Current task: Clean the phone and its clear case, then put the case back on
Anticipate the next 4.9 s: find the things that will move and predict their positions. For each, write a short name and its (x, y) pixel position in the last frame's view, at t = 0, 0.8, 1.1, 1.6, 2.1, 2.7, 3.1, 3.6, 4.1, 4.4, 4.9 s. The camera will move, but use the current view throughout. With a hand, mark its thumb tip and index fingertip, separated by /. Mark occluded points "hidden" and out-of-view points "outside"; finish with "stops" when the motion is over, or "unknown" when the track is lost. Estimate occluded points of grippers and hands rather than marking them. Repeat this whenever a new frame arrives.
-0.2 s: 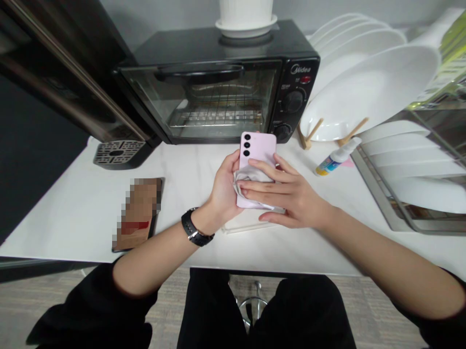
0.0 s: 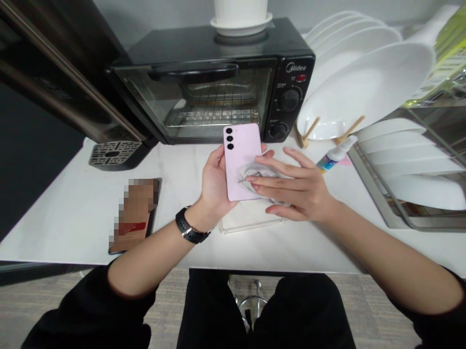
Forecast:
pink smartphone: (244, 162) (259, 179) (248, 164) (256, 170) (261, 178) (250, 165) (264, 180) (250, 164) (254, 167) (259, 172) (259, 172)
white cleaning wipe: (258, 179) (260, 167) (258, 190) (276, 153) (259, 171) (270, 161) (269, 157) (252, 194) (271, 155) (270, 151) (253, 183)
left hand: (230, 145)/(256, 137) (248, 157)/(266, 152) (235, 146)/(265, 144) (243, 150)/(262, 137) (247, 157)/(266, 151) (234, 146)/(254, 136) (255, 157)/(270, 157) (236, 145)/(264, 141) (238, 148)/(258, 138) (246, 152)/(264, 147) (246, 153)/(267, 149)
right hand: (265, 212)/(246, 191) (263, 206)/(245, 163) (262, 228)/(244, 204) (279, 183)/(264, 141) (259, 206)/(244, 166) (277, 190)/(260, 158) (269, 190)/(258, 144) (260, 223)/(240, 202) (282, 186)/(261, 148) (276, 186)/(261, 142) (259, 220)/(237, 181)

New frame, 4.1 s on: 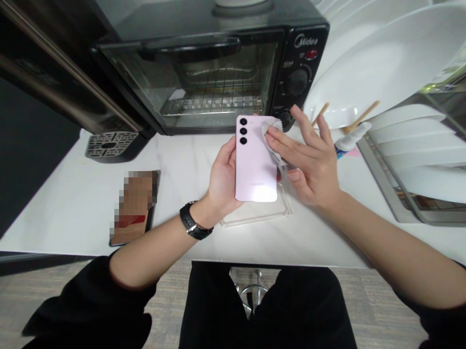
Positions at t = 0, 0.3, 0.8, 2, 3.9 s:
white cleaning wipe: (275, 143) (274, 139) (255, 174) (254, 173) (262, 170)
left hand: (239, 137)/(261, 127) (248, 141)/(267, 136) (248, 142)/(270, 138) (245, 145)/(270, 140) unknown
right hand: (286, 178)/(264, 137) (280, 178)/(265, 129) (261, 214)/(238, 173) (257, 215)/(235, 176) (259, 203)/(244, 155)

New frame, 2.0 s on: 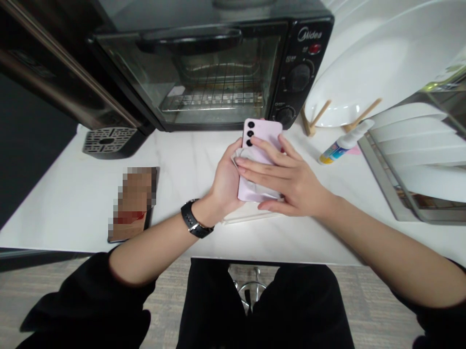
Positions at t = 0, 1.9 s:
right hand: (257, 212)/(236, 172) (259, 200)/(245, 152)

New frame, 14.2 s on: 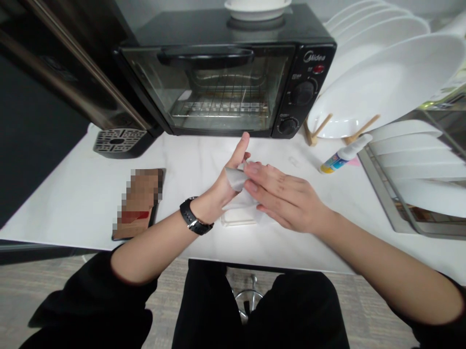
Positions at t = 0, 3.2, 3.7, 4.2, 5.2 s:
pink smartphone: (249, 180) (239, 169) (246, 175) (242, 170) (243, 170)
left hand: (250, 140)/(253, 150) (232, 132)/(237, 146) (241, 137)/(244, 151) (231, 134)/(237, 149) unknown

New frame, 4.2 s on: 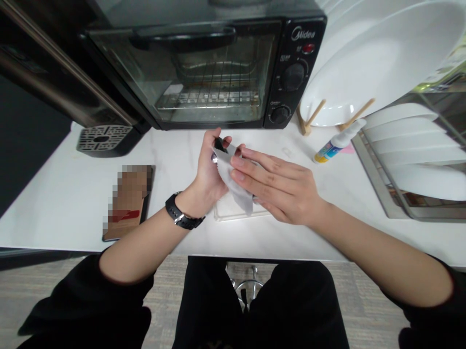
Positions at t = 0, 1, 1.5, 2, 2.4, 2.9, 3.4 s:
pink smartphone: (233, 163) (234, 163) (234, 164) (241, 172) (231, 166) (239, 169) (224, 162)
right hand: (256, 198)/(235, 174) (258, 198)/(235, 178) (261, 199)/(237, 178) (260, 198)/(238, 180) (257, 198)/(236, 177) (256, 201)/(235, 187) (256, 194)/(236, 177)

